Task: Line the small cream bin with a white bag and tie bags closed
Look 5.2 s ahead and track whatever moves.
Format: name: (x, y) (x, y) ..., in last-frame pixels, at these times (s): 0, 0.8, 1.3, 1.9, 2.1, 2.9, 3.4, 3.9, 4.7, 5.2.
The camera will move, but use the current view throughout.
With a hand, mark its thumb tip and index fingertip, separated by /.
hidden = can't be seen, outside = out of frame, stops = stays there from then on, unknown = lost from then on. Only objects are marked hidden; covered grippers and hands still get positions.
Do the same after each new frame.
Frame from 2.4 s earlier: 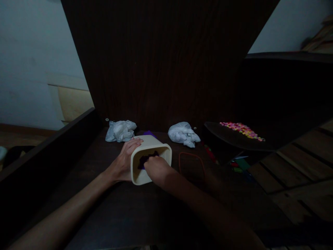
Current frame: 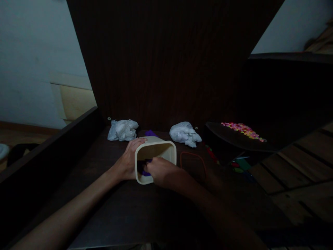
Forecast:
small cream plastic bin: (155, 159) (156, 161) (155, 161) (155, 159) (155, 161) (155, 161) (155, 160) (156, 161) (155, 159) (159, 153)
purple wiping cloth: (146, 168) hidden hidden (145, 172) (154, 173) (150, 175) (147, 177) (150, 169) (151, 174) (151, 168)

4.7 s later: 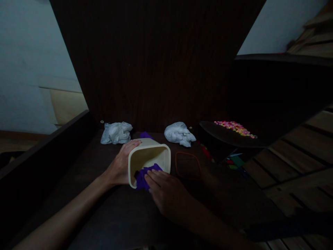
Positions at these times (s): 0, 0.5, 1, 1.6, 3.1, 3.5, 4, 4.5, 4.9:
small cream plastic bin: (149, 161) (153, 155) (147, 148) (141, 152) (146, 155) (147, 157) stops
purple wiping cloth: (146, 176) (145, 171) (133, 164) (133, 172) (143, 172) (147, 166) (147, 169) (148, 173) (147, 170)
left hand: (144, 178)/(140, 145) (142, 170)/(138, 140) (144, 168)/(132, 142) (139, 168)/(129, 140) (143, 176)/(138, 145) (143, 177)/(141, 146) (144, 179)/(142, 147) stops
right hand: (150, 190)/(142, 177) (153, 184)/(141, 171) (137, 170)/(131, 163) (126, 199)/(130, 169) (135, 244)/(138, 174) (131, 204)/(147, 162) (132, 211)/(140, 186) (145, 238)/(144, 175) (135, 209)/(139, 169)

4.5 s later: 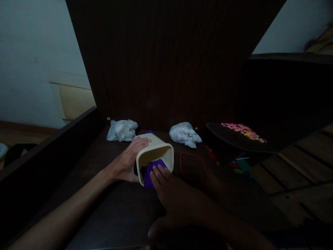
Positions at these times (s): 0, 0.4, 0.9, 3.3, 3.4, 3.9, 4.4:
small cream plastic bin: (153, 157) (154, 157) (154, 158) (153, 166) (154, 163) (155, 160) (156, 159)
purple wiping cloth: (153, 172) (152, 169) (152, 165) (157, 130) stops
left hand: (148, 182)/(149, 146) (149, 180)/(151, 148) (147, 181)/(150, 147) (146, 193)/(144, 142) (146, 188)/(142, 139) (146, 181)/(143, 139) (144, 188)/(149, 141)
right hand: (150, 236)/(149, 173) (140, 207)/(144, 167) (146, 231)/(141, 171) (157, 129)/(156, 129) (159, 130)/(157, 132) (176, 159)/(166, 137) (170, 182)/(171, 134)

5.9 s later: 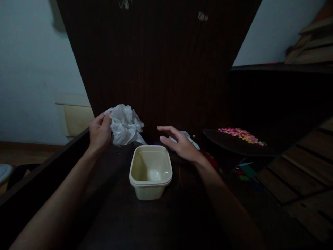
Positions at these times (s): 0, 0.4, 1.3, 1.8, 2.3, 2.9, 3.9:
white plastic bag: (124, 126) (142, 127) (153, 134) (146, 128) (150, 125) (154, 126) (156, 163)
left hand: (112, 113)/(115, 118) (137, 114)/(138, 115) (142, 130)/(132, 119) (136, 118)/(138, 113) (142, 126)/(132, 102) (133, 119)/(127, 106) (132, 128)/(126, 106)
right hand: (159, 138)/(156, 130) (151, 129)/(154, 128) (165, 124)/(165, 124) (148, 138)/(150, 125) (169, 125)/(167, 124) (187, 125)/(177, 115) (181, 135)/(179, 130)

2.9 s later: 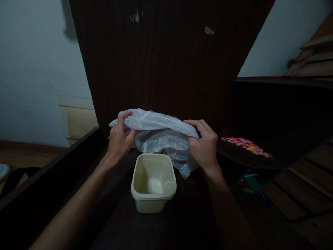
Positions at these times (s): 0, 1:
white plastic bag: (159, 135) (159, 174)
left hand: (138, 126)/(132, 113) (137, 136)/(131, 113)
right hand: (193, 135)/(183, 124) (185, 144)/(184, 139)

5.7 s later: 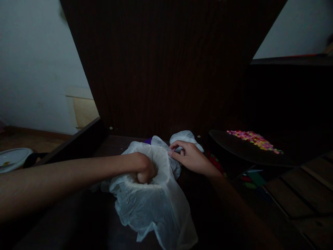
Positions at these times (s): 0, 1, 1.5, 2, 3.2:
white plastic bag: (151, 191) (152, 177) (151, 185) (151, 185) (147, 180)
left hand: (143, 185)/(145, 183) (140, 173)/(139, 176) unknown
right hand: (169, 153)/(169, 152) (189, 137)/(189, 141) (180, 137)/(183, 142) (163, 151)/(160, 144) (168, 143)/(169, 141)

